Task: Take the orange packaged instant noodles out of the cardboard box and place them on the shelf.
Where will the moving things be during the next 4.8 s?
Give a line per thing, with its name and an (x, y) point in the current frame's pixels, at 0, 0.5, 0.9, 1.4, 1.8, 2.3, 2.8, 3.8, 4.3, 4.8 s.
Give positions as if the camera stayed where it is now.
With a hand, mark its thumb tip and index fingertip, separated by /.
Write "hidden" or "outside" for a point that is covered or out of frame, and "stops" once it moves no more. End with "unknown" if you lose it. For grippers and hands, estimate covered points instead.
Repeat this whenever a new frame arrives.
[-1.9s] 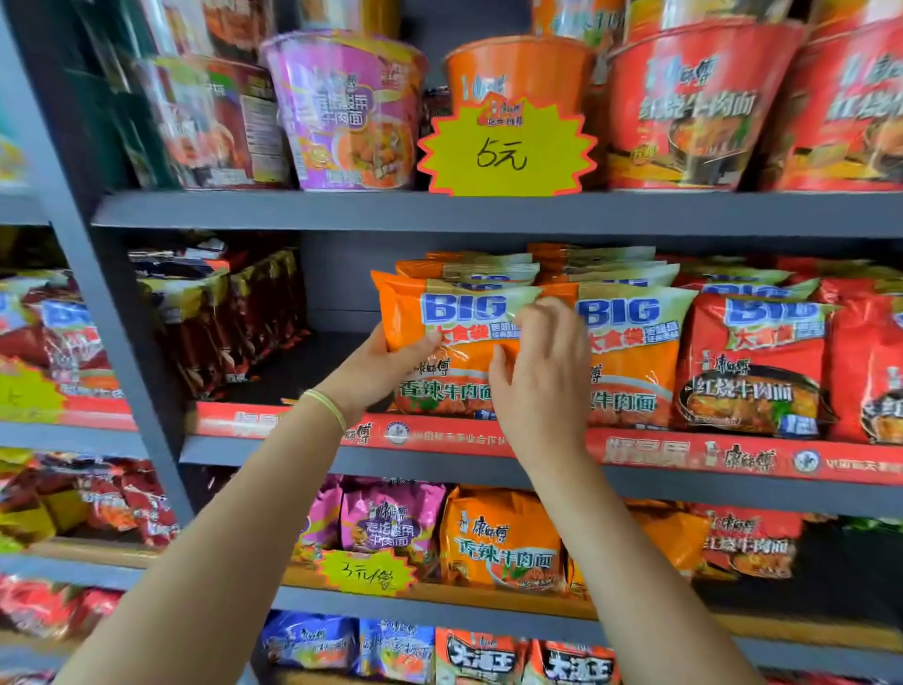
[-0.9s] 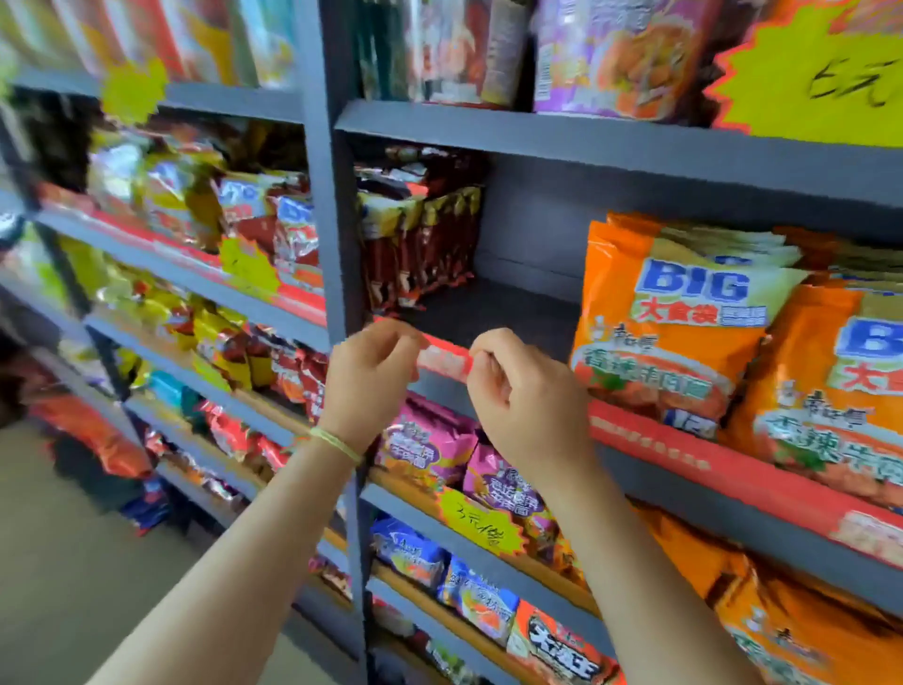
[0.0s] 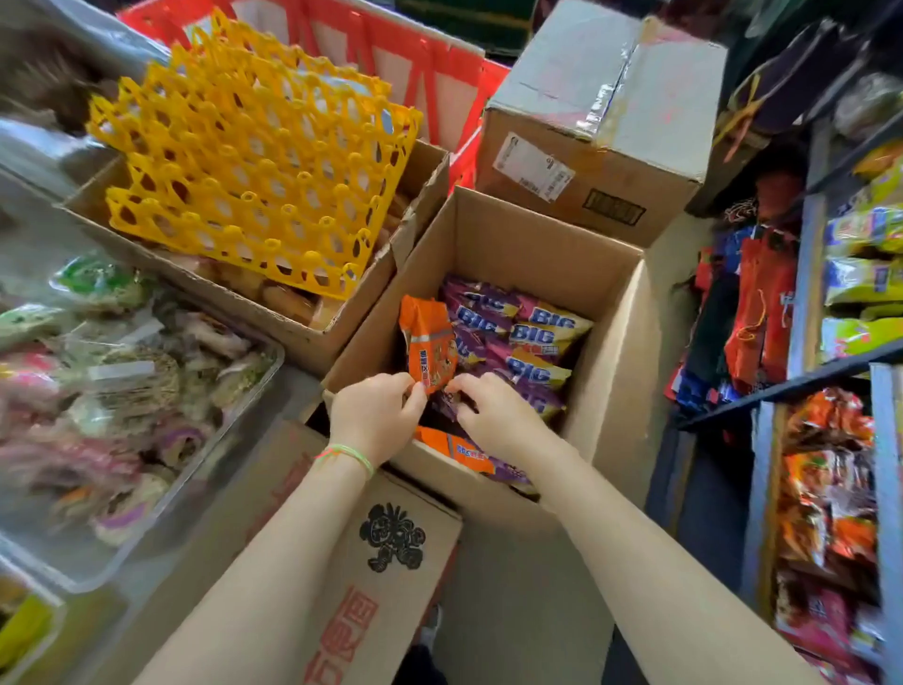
orange BIG instant noodle packet: (427, 340) (439, 322) (437, 360) (437, 363) (456, 354) (423, 344) (419, 341) hidden hidden hidden
orange BIG instant noodle packet: (454, 449) (454, 449) (454, 449) (454, 449) (454, 449) (454, 449) (434, 426) hidden hidden hidden
left hand: (417, 382)/(402, 408) (415, 377)/(404, 403) (422, 378)/(411, 401) (419, 382)/(406, 406) (431, 384)/(391, 328) (413, 367)/(387, 358) (416, 358)/(392, 345) unknown
right hand: (457, 398)/(446, 379) (438, 363)/(443, 352) (490, 339)/(494, 333) (469, 388)/(471, 388) (499, 340)/(497, 343) (490, 370)/(494, 357) (451, 419)/(446, 419) unknown

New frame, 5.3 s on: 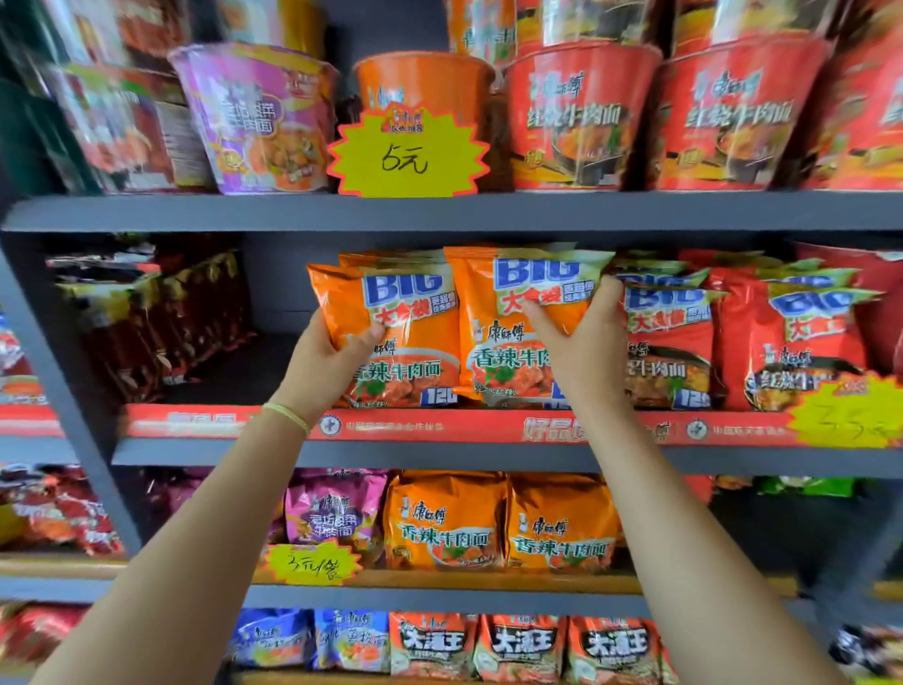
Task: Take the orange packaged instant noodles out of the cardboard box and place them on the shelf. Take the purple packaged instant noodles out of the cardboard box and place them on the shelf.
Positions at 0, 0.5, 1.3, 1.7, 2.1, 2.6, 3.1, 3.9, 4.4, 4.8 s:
orange BIG instant noodle packet: (392, 336) (390, 334) (380, 339) (380, 339) (380, 339) (389, 337) (411, 340) (404, 340) (424, 338) hidden
orange BIG instant noodle packet: (522, 328) (513, 332) (509, 338) (514, 340) (519, 339) (528, 337) (543, 341) (541, 339) (541, 339) hidden
left hand: (383, 326)/(369, 309) (418, 378)/(339, 295) (481, 418)/(466, 411) (499, 402)/(469, 387) (497, 363)/(470, 372) (397, 328)/(362, 309) (411, 322)/(388, 307) (363, 264)/(397, 270) (295, 294)/(311, 298) outside
right hand: (527, 296)/(584, 288) (493, 322)/(594, 272) (501, 349)/(577, 299) (510, 359)/(576, 337) (531, 332)/(576, 280) (443, 323)/(461, 269) (465, 311)/(487, 270) (359, 300)/(389, 262) (319, 316)/(339, 275) outside

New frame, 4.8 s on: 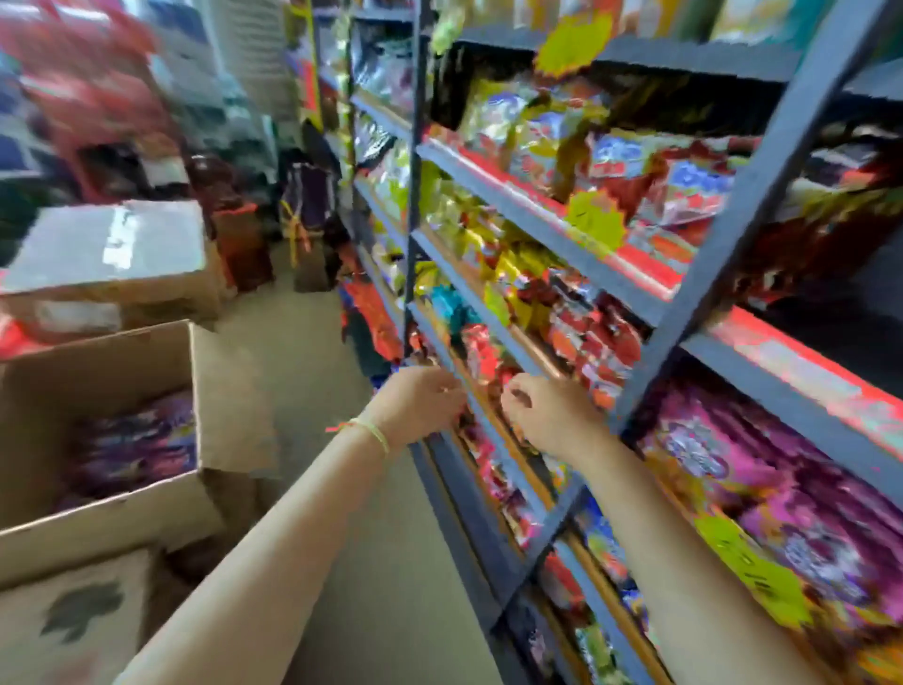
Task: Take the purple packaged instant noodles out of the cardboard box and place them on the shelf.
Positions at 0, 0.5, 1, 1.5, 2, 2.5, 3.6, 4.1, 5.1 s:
purple BIG instant noodle packet: hidden (47, 445) (90, 457) (95, 476) (83, 478) (67, 480) (398, 267) (900, 305) outside
left hand: (465, 393)/(462, 405) (47, 483)/(49, 502) (34, 482)/(41, 501) stops
right hand: (508, 394)/(515, 409) (118, 449)/(119, 454) (102, 499)/(113, 468) (107, 492)/(128, 472) (134, 468)/(136, 471) (122, 480)/(123, 481) (467, 219)/(467, 223) outside outside

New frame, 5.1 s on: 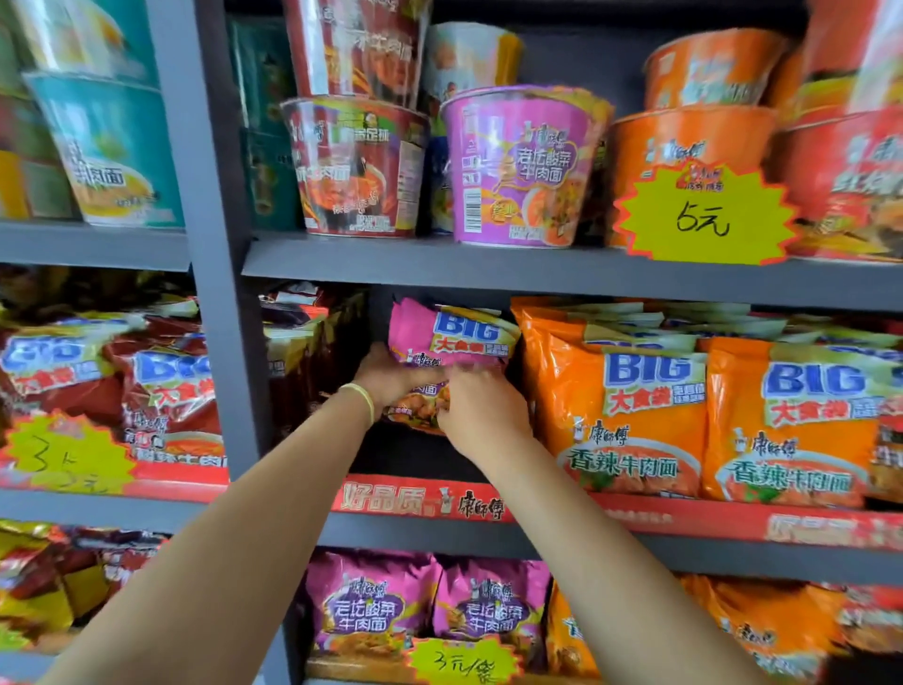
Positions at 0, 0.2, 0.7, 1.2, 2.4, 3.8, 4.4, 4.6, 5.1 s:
purple BIG instant noodle packet: (449, 362) (443, 353) (473, 341) (487, 341) (512, 353) stops
left hand: (462, 367)/(421, 350) (453, 366)/(423, 349) (454, 368)/(444, 346) (482, 367)/(468, 348) (258, 469)/(288, 474) unknown
right hand: (445, 403)/(454, 361) (439, 420)/(435, 361) (463, 407)/(471, 367) (503, 414)/(494, 360) (299, 433)/(293, 458) unknown

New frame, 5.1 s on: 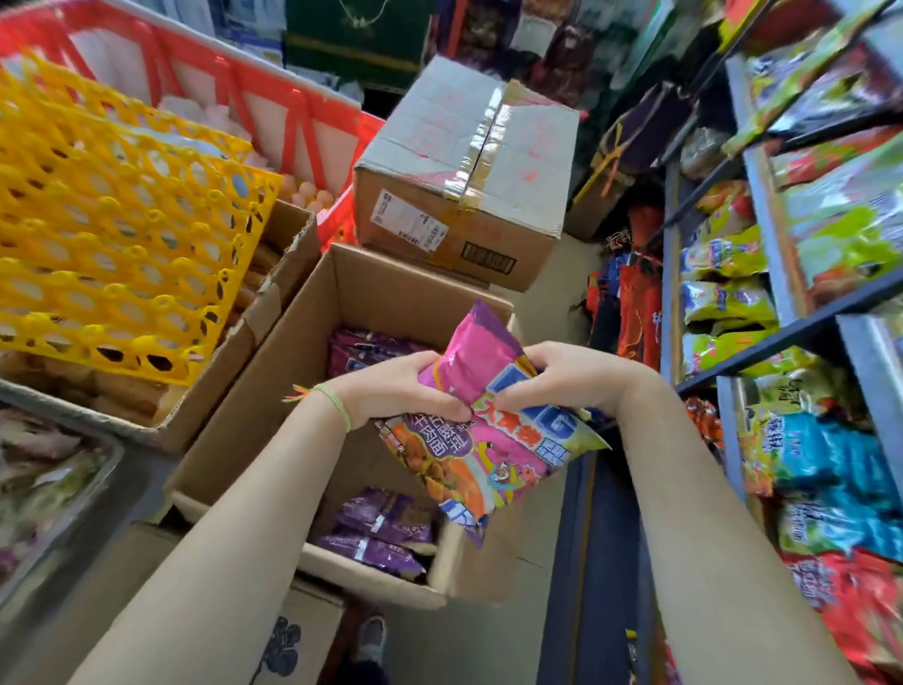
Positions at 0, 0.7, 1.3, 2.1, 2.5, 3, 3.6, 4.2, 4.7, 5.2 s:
pair of purple BIG instant noodle packets: (484, 424) outside hidden hidden hidden hidden hidden hidden hidden hidden
purple BIG instant noodle packet: (388, 518) (388, 518) (388, 518) (388, 518) (388, 518) (388, 518) (388, 518) (388, 518) (363, 522) (377, 489)
left hand: (472, 419)/(471, 386) outside unknown
right hand: (490, 404)/(496, 397) outside unknown

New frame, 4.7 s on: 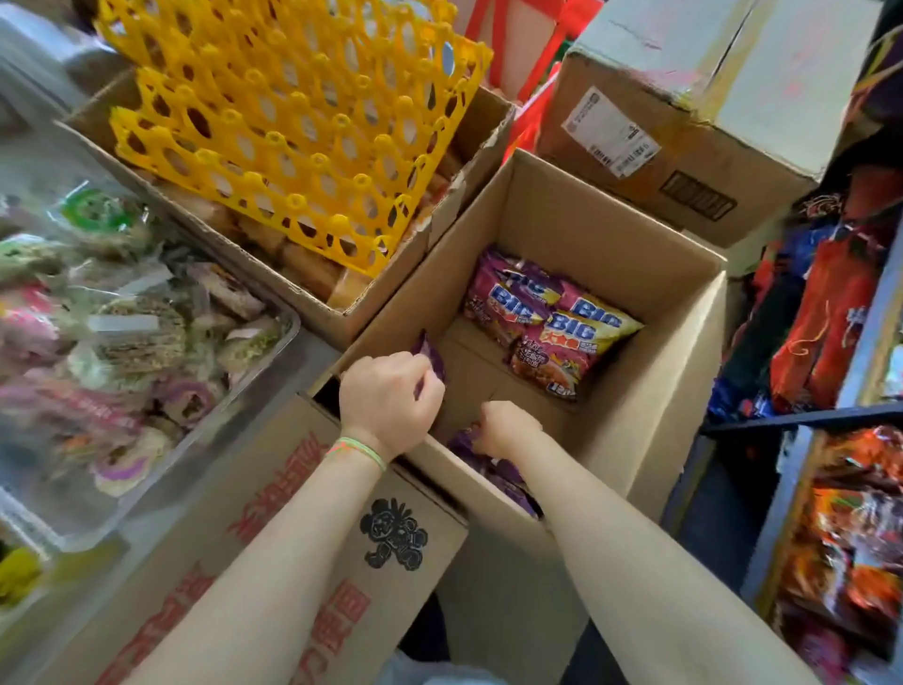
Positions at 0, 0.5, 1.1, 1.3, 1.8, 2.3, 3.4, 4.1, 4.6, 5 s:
purple BIG instant noodle packet: (480, 451) (498, 421) (502, 356) (462, 348) (450, 336) (451, 326) hidden hidden hidden hidden
purple BIG instant noodle packet: (501, 487) (501, 487) (501, 487) (501, 487) (482, 472) (479, 437) hidden hidden hidden hidden
left hand: (424, 370)/(414, 397) (439, 360)/(425, 383) (491, 382)/(487, 355) (444, 360)/(428, 344) (441, 348)/(413, 341) (440, 343)/(416, 334) unknown
right hand: (472, 441)/(485, 423) (490, 397)/(496, 386) (517, 294)/(510, 298) (506, 340)/(522, 353) (483, 486)/(498, 465) (502, 431)/(478, 405) unknown

